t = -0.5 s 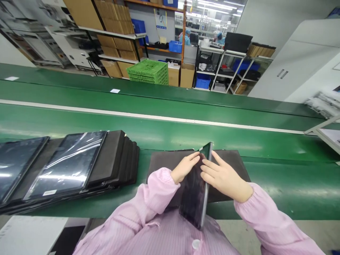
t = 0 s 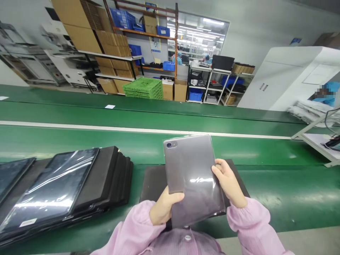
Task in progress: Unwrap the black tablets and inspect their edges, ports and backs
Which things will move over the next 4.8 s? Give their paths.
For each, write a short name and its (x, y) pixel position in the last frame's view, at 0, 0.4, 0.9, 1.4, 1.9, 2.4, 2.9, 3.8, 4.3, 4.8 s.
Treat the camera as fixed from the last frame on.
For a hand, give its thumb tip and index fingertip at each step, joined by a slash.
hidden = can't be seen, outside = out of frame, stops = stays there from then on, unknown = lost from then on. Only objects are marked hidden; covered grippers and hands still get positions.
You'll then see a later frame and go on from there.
black tablet with gray back: (193, 181) (198, 183) (193, 191) (192, 186) (192, 181) (201, 181) (193, 193) (219, 194) (206, 141) (194, 139)
black foam tray: (157, 183) (157, 183) (157, 183) (157, 183) (157, 183) (157, 183) (157, 183) (186, 197) (182, 141) (180, 140)
clear plastic film: (193, 181) (193, 183) (193, 187) (209, 207) (190, 180) hidden hidden hidden hidden hidden
left hand: (186, 196)/(189, 183) (185, 203)/(187, 195) (178, 214)/(183, 200) unknown

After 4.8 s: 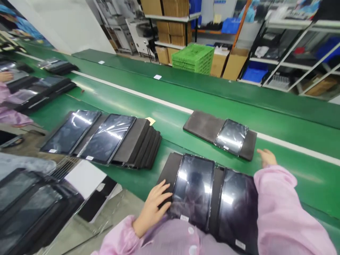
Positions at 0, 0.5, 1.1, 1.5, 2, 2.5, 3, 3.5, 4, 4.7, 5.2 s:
clear plastic film with label: (193, 190) (193, 190) (194, 181) (172, 163) (191, 187) (172, 232) (193, 186) stops
clear plastic film with label: (240, 209) (240, 209) (240, 209) (240, 209) (240, 209) (240, 209) (240, 209) (240, 209) (240, 209) (225, 205) (240, 183)
left hand: (169, 203)/(172, 195) (175, 222)/(181, 207) (170, 189)/(168, 191) (150, 163)/(151, 167) (164, 202)/(162, 206) (168, 223)/(176, 214) (192, 200)/(192, 185) (226, 248)/(233, 231) (223, 209)/(219, 189) (219, 199)/(223, 184) (215, 189)/(225, 175)

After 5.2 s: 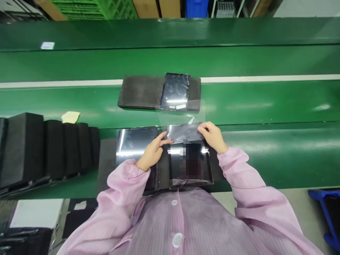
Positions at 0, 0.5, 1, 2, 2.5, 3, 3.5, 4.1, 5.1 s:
black tablet with gray back: (135, 152) (135, 152) (135, 152) (105, 206) (88, 221) (93, 221) (125, 190) (133, 177) (116, 176)
black tablet with gray back: (190, 160) (189, 158) (140, 165) (86, 207) (70, 219) (77, 215) (114, 185) (116, 183) (98, 179)
clear plastic film with label: (186, 132) (192, 156) (148, 160) hidden hidden hidden hidden hidden hidden
left hand: (160, 149)/(168, 132) (164, 173)/(176, 170) (116, 167)/(119, 153) (55, 232)/(65, 201) outside/(52, 212) outside/(37, 217) (89, 181)/(95, 169) (117, 138)/(118, 121) (104, 133)/(108, 123)
right hand: (198, 129)/(198, 133) (196, 144)/(200, 142) (149, 147)/(158, 145) (107, 213)/(115, 181) (98, 229)/(96, 204) (108, 223)/(105, 199) (132, 184)/(133, 173) (115, 163)/(124, 154) (110, 131)/(114, 123)

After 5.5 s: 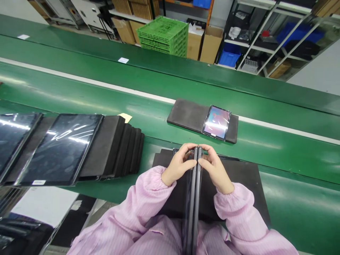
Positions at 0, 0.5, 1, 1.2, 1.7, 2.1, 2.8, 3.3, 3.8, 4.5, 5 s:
black tablet with gray back: (197, 200) (197, 204) (195, 200) (196, 197) (202, 203) (212, 234) (211, 192) (214, 187) (216, 200) (228, 243) hidden
black tablet with gray back: (191, 200) (191, 204) (190, 200) (189, 197) (196, 202) (205, 233) (205, 191) (208, 186) (210, 199) (219, 240) outside
left hand: (197, 161)/(198, 147) (198, 163)/(198, 146) (195, 167)/(197, 143) (195, 165)/(196, 142) (190, 210)/(195, 188) (204, 169)/(217, 157) (201, 140)/(216, 138) (203, 138)/(214, 135) (207, 145)/(219, 141) (229, 205)/(236, 157) unknown
right hand: (198, 159)/(198, 147) (198, 162)/(199, 146) (197, 167)/(199, 143) (197, 165)/(200, 142) (209, 201)/(218, 183) (217, 165)/(211, 145) (214, 141)/(207, 131) (216, 139)/(208, 129) (218, 145)/(210, 133) (234, 185)/(234, 155) outside/(280, 214)

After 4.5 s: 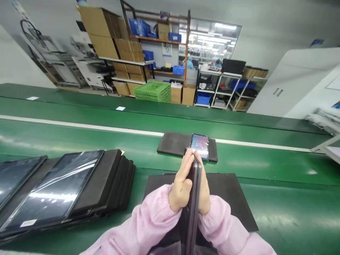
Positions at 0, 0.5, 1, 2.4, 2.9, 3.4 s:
black tablet with gray back: (196, 205) (207, 233) (207, 241) (226, 207) (192, 213) (197, 213)
black tablet with gray back: (191, 205) (199, 235) (198, 245) (221, 196) hidden hidden
clear plastic film: hidden hidden hidden hidden (192, 210) (130, 235)
left hand: (190, 176)/(194, 154) (194, 201)/(199, 171) (194, 172)/(198, 155) (201, 237)/(203, 199) (177, 226)/(178, 214) (181, 246)/(185, 225)
right hand: (199, 173)/(197, 156) (210, 193)/(205, 168) (208, 173)/(200, 158) unknown

